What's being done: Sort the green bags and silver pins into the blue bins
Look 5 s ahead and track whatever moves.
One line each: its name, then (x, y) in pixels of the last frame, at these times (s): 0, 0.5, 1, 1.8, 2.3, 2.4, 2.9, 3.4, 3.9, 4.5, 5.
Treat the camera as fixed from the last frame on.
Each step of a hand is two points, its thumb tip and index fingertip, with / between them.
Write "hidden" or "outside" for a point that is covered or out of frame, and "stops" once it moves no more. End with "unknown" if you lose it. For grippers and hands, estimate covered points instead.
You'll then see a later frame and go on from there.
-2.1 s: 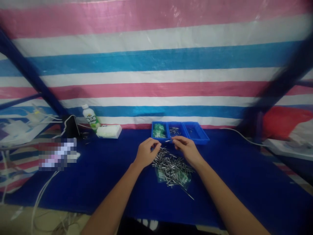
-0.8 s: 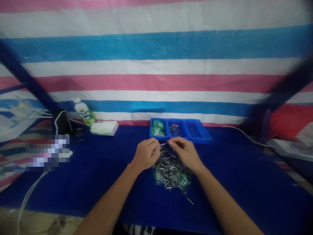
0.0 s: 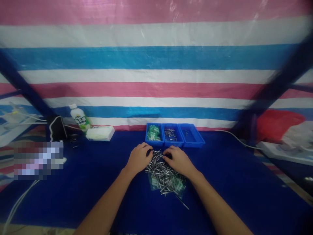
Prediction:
silver pin: hidden (165, 153) (159, 151) (172, 141) hidden hidden hidden hidden hidden hidden hidden
right hand: (164, 156)/(163, 155) (168, 151)/(167, 153) (163, 150)/(161, 150) (175, 140)/(176, 139) (168, 144)/(168, 145) (163, 152)/(164, 150) (163, 158)/(159, 154) (163, 156)/(160, 151) (164, 154)/(159, 151) (164, 151)/(162, 149) (166, 152)/(164, 154)

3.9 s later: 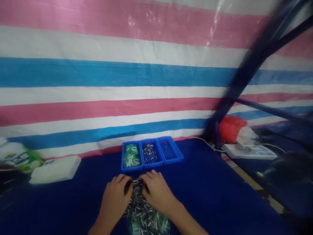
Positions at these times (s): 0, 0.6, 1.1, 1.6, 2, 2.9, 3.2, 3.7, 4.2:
silver pin: hidden hidden hidden (139, 181) (147, 179) hidden hidden hidden hidden
silver pin: hidden hidden hidden hidden hidden hidden hidden (150, 187) (155, 170)
left hand: (130, 182)/(133, 181) (132, 183)/(134, 182) (134, 186)/(134, 184) (137, 184)/(138, 180) (131, 182)/(134, 181) (133, 184)/(136, 181) (134, 185)/(137, 182) (133, 185)/(137, 181) (130, 183)/(133, 180)
right hand: (146, 185)/(140, 182) (145, 180)/(143, 176) (148, 180)/(146, 182) (141, 182)/(139, 181) (149, 171)/(154, 181) (152, 191)/(152, 190) (152, 190)/(153, 189) (151, 182)/(150, 182) (158, 166)/(157, 165)

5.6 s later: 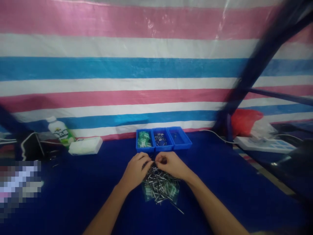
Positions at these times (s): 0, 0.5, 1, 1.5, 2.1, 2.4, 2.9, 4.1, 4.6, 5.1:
silver pin: (154, 163) (153, 153) hidden hidden hidden hidden hidden hidden hidden hidden
left hand: (151, 159)/(152, 162) (148, 154)/(151, 160) (141, 152)/(143, 155) (144, 156)/(147, 158) (147, 157)/(149, 158) (149, 158)/(151, 158) (146, 156)/(148, 156) stops
right hand: (157, 162)/(155, 163) (156, 150)/(156, 153) (159, 153)/(159, 155) (157, 156)/(151, 158) (153, 158)/(148, 159) (154, 159)/(149, 157) (171, 139)/(174, 149) (169, 154)/(167, 155) (167, 153)/(162, 155) (176, 139)/(181, 145)

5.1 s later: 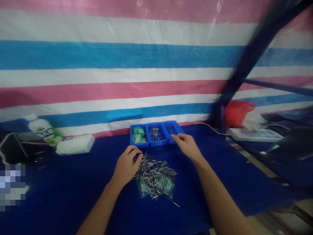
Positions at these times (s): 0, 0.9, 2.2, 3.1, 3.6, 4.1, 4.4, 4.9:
right hand: (171, 134)/(175, 141) (161, 163)/(159, 162) (160, 150)/(160, 148) (155, 149)/(152, 147) (149, 157)/(140, 155) (152, 154)/(143, 149) (152, 156)/(142, 150) (150, 160)/(141, 155)

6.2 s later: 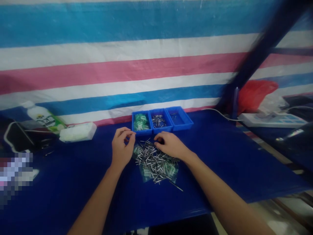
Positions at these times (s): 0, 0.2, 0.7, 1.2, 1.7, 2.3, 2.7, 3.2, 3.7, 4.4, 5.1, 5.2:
silver pin: hidden hidden hidden (152, 141) (168, 132) hidden hidden hidden hidden hidden hidden hidden
silver pin: hidden hidden hidden hidden hidden hidden hidden (150, 141) (148, 145) (172, 125) hidden hidden
left hand: (133, 134)/(135, 135) (135, 135)/(138, 136) (135, 136)/(138, 136) (136, 136)/(138, 136) (137, 138)/(140, 138) (139, 138)/(141, 138) (140, 139)/(142, 139) (146, 143)/(148, 143) (148, 145)/(149, 147) (142, 140)/(146, 143) (144, 140)/(146, 142) (145, 141)/(145, 142)
right hand: (156, 142)/(154, 141) (154, 143)/(148, 142) (154, 143)/(152, 144) (157, 138)/(155, 139) (167, 124)/(169, 131) (158, 146)/(156, 144) (160, 143)/(158, 145) (155, 138)/(153, 141) (152, 147)/(147, 145) (172, 122)/(166, 122) (164, 128)/(164, 132) (161, 136)/(161, 138)

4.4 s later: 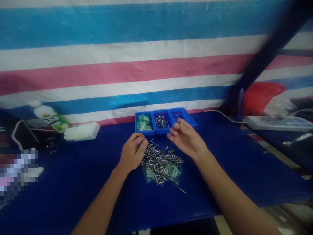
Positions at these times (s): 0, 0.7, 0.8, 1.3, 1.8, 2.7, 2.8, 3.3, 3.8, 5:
silver pin: hidden hidden hidden hidden (154, 146) (152, 140) (152, 140) (177, 129) hidden hidden
left hand: (146, 140)/(149, 143) (147, 141)/(149, 142) (148, 142)/(148, 142) (147, 145)/(150, 144) (148, 145)/(151, 145) (148, 141)/(149, 142) (148, 141)/(149, 142) (146, 140)/(148, 132) (148, 141)/(150, 138) (150, 144)/(151, 144)
right hand: (176, 123)/(170, 122) (167, 129)/(167, 132) (164, 137)/(164, 139) (157, 147)/(157, 147) (161, 149)/(160, 150) (156, 137)/(161, 144) (155, 137)/(161, 144) (176, 126)/(174, 126) (172, 126)/(170, 127) (159, 146)/(157, 146)

